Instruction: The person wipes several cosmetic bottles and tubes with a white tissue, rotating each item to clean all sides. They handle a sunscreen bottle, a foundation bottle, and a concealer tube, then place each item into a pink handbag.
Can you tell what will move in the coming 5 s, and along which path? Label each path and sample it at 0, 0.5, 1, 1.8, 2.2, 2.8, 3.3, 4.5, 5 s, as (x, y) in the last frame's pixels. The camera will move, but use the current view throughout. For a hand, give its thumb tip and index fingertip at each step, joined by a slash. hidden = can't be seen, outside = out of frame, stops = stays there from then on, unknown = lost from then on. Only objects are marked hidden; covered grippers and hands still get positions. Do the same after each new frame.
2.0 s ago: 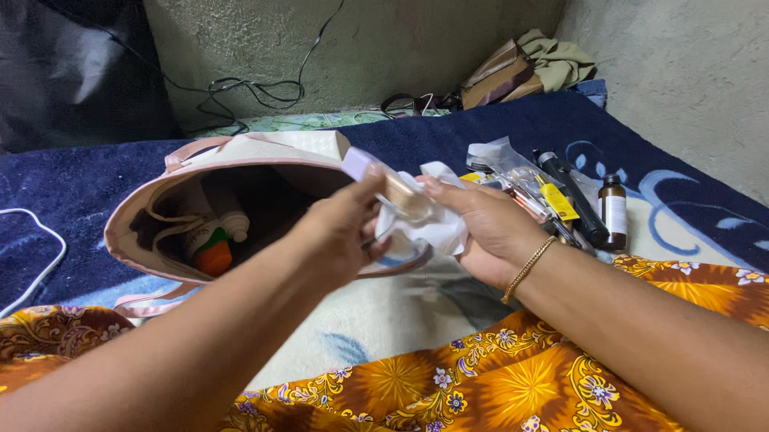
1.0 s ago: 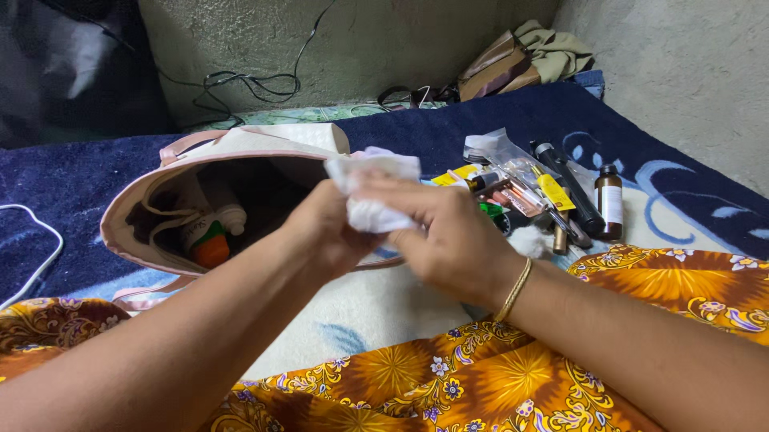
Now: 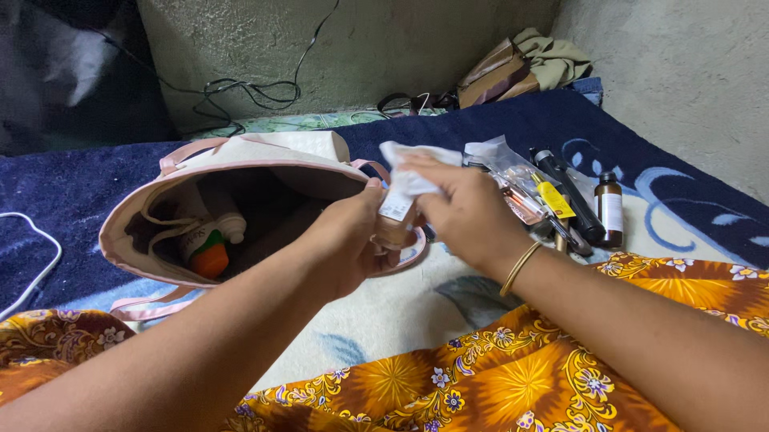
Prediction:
foundation bottle with lilac cap: (398, 206) (389, 197) (421, 217) (415, 221) (412, 223) (387, 179) (375, 192) hidden (395, 218)
white tissue: (417, 168) (418, 215) (422, 175) (381, 159) (395, 153) (426, 206) (405, 207) (350, 189) (418, 179)
left hand: (377, 181)/(409, 198) (390, 173)/(395, 189) (415, 205)/(408, 210) (408, 193)/(389, 178) (425, 206)/(419, 194) (387, 160)/(387, 165) (366, 167)/(377, 171) (355, 156)/(377, 163) (392, 171)/(406, 185)
right hand: (422, 191)/(400, 166) (419, 195)/(401, 192) (440, 161)/(422, 160) (413, 199)/(384, 145) (417, 187)/(386, 146) (423, 174)/(400, 182) (397, 191)/(376, 194) (390, 238)/(367, 179) (419, 183)/(394, 188)

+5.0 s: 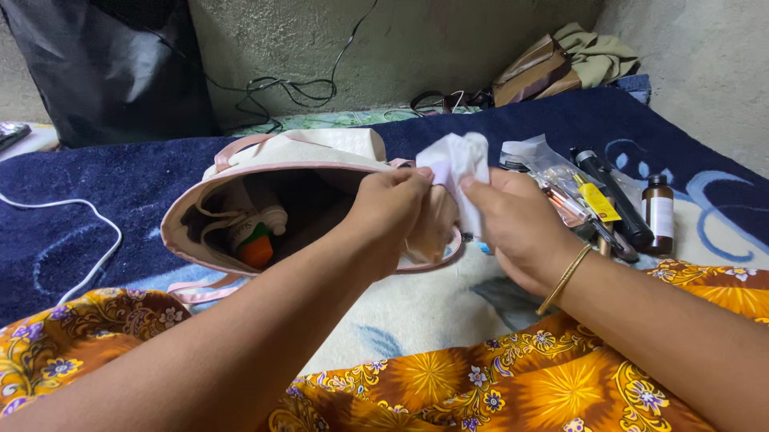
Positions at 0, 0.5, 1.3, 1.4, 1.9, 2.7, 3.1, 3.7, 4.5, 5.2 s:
foundation bottle with lilac cap: (433, 214) (438, 220) (426, 188) (427, 184) (461, 176) (458, 192) (443, 191) (459, 190) (455, 185) (441, 195)
white tissue: (459, 174) (475, 175) (449, 230) (450, 225) (491, 146) (474, 153) (471, 159) (492, 200) (468, 191) (487, 153)
left hand: (432, 166)/(444, 180) (470, 187)/(439, 185) (437, 154)/(422, 161) (433, 152)/(405, 139) (457, 176)/(440, 176) (467, 196)/(445, 179) (449, 201)/(433, 174) (461, 198)/(449, 168) (433, 198)/(420, 141) (453, 196)/(453, 194)
right hand: (460, 178)/(434, 183) (474, 186)/(455, 175) (447, 218)/(423, 211) (450, 214)/(429, 205) (498, 158)/(483, 159) (497, 160)/(477, 166) (478, 171)/(461, 185) (496, 176)/(465, 176) (482, 170)/(458, 180) (490, 164)/(471, 158)

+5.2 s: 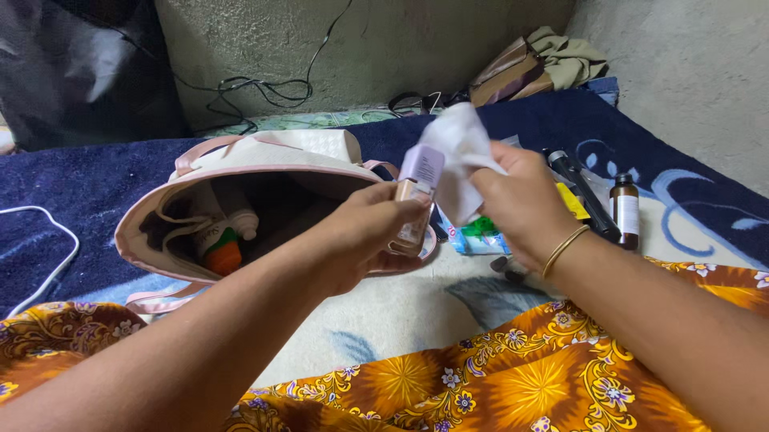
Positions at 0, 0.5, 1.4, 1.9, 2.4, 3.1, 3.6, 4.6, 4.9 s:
foundation bottle with lilac cap: (415, 199) (404, 201) (390, 208) (394, 196) (399, 184) (402, 201) (404, 214) (394, 204) (367, 190)
white tissue: (459, 156) (432, 161) (408, 184) (395, 198) (431, 204) (365, 190) (422, 144) (408, 157) (350, 211)
left hand: (425, 200)/(427, 197) (419, 206)/(416, 205) (417, 211)/(391, 211) (406, 222)/(384, 212) (406, 196)/(381, 191) (377, 167)/(392, 173) (401, 164)/(426, 192) (389, 180)/(414, 190) (377, 169)/(387, 180)
right hand: (463, 167)/(444, 162) (449, 184)/(424, 182) (439, 211)/(415, 183) (427, 224)/(391, 195) (441, 199)/(422, 192) (391, 252)/(352, 212) (429, 174)/(403, 178) (415, 202)/(390, 185) (390, 256)/(348, 217)

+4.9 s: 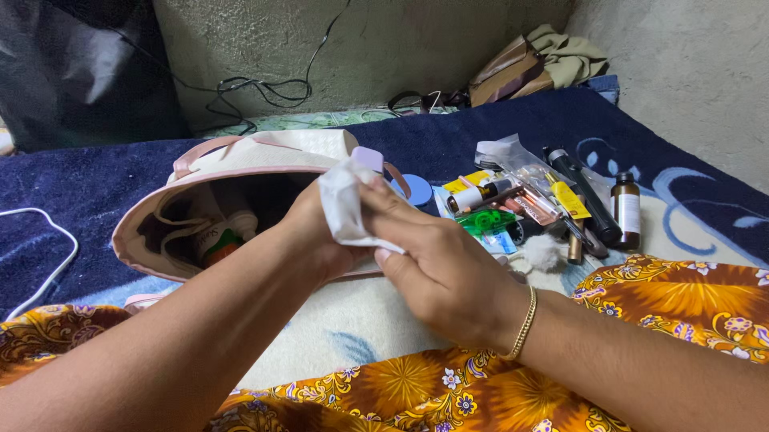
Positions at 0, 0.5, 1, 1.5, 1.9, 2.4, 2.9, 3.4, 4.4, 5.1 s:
foundation bottle with lilac cap: (365, 186) (404, 211) (408, 199) (407, 184) (376, 165) (405, 200) (404, 198) (402, 175) (442, 196) (406, 200)
white tissue: (347, 206) (417, 146) (419, 166) (431, 199) (399, 224) (441, 142) (412, 142) (415, 219) (463, 183) (401, 161)
left hand: (375, 165)/(385, 176) (401, 168)/(424, 193) (423, 192)/(389, 214) (427, 176)/(401, 190) (382, 130)/(379, 154) (415, 211)/(404, 202) (414, 218)/(396, 200) (411, 199)/(398, 174) (424, 204)/(405, 196) (395, 171)/(413, 209)
right hand: (387, 251)/(346, 213) (436, 163)/(412, 165) (436, 179)/(418, 192) (448, 174)/(417, 176) (412, 188)/(371, 192) (473, 142)/(444, 146) (443, 172)/(430, 183) (431, 188)/(404, 194) (459, 183)/(434, 183) (440, 206)/(422, 195)

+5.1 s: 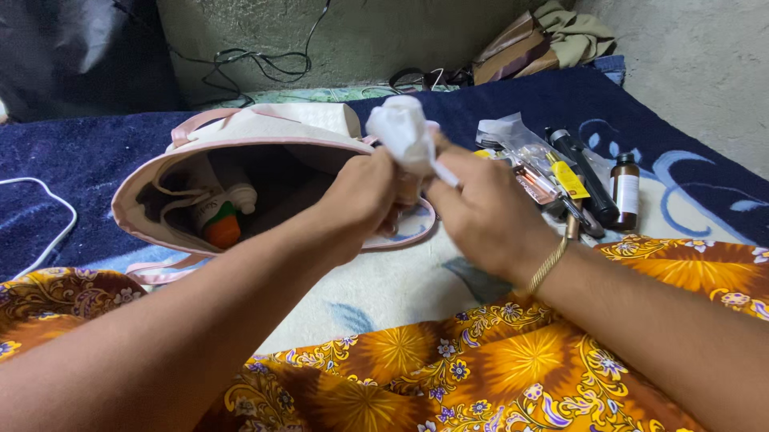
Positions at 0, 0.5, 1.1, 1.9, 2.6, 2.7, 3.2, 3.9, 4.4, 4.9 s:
foundation bottle with lilac cap: (406, 180) (404, 166) (400, 149) (412, 142) (377, 148) (377, 152) (420, 189) (394, 208) (344, 211) (269, 163)
white tissue: (402, 136) (390, 150) (437, 177) (432, 195) (445, 189) (435, 241) (403, 319) stops
pink and white handbag: (257, 181) (257, 181) (257, 181) (257, 181) (257, 181) (257, 181) (257, 181) (260, 181) (266, 154) (266, 146)
left hand: (396, 150)/(412, 189) (389, 148)/(404, 185) (397, 135)/(403, 171) (407, 152)/(416, 166) (371, 149)/(391, 160) (369, 158)/(388, 165) (411, 166)/(411, 193) (246, 158)/(229, 93) (216, 79)/(190, 47) (202, 58)/(180, 30)
right hand: (440, 185)/(422, 173) (424, 206)/(403, 191) (456, 159)/(416, 165) (435, 172)/(410, 178) (453, 195)/(439, 195) (437, 247)/(436, 247) (443, 184)/(429, 173) (414, 205)/(399, 201) (364, 204)/(353, 207) (274, 155)/(270, 155)

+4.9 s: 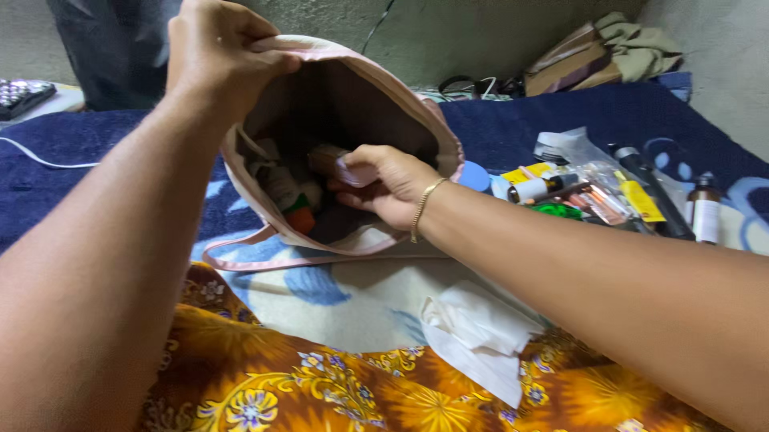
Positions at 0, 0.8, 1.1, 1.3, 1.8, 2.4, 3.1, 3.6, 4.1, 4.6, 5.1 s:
white tissue: (478, 336) (478, 336) (478, 336) (478, 336) (478, 336) (478, 336) (478, 336) (478, 336) (478, 336) (478, 336) (477, 317)
pink and white handbag: (342, 149) (347, 142) (348, 145) (351, 146) (341, 164) (361, 170) stops
rose-gold concealer tube: (607, 206) (607, 206) (607, 206) (607, 206) (607, 206) (600, 206) (594, 205) (625, 169) (553, 156) (474, 149) (463, 156)
left hand: (293, 62)/(274, 35) (306, 56)/(286, 29) (309, 54)/(288, 37) (315, 52)/(292, 43) (321, 77)/(284, 76) (452, 145)/(444, 146) (467, 245)/(462, 243) (475, 227)/(465, 220) (519, 188)/(520, 154) (470, 159)/(479, 167) (467, 142)/(471, 161)
right hand: (347, 157)/(341, 158) (289, 177)/(299, 161) (285, 172)/(289, 150) (295, 171)/(294, 156) (372, 207)/(361, 193) (583, 227)/(574, 223) (603, 228)/(616, 209) (660, 151)/(673, 176) (577, 130)/(588, 149) (509, 295)/(512, 289) (490, 290)/(490, 284)

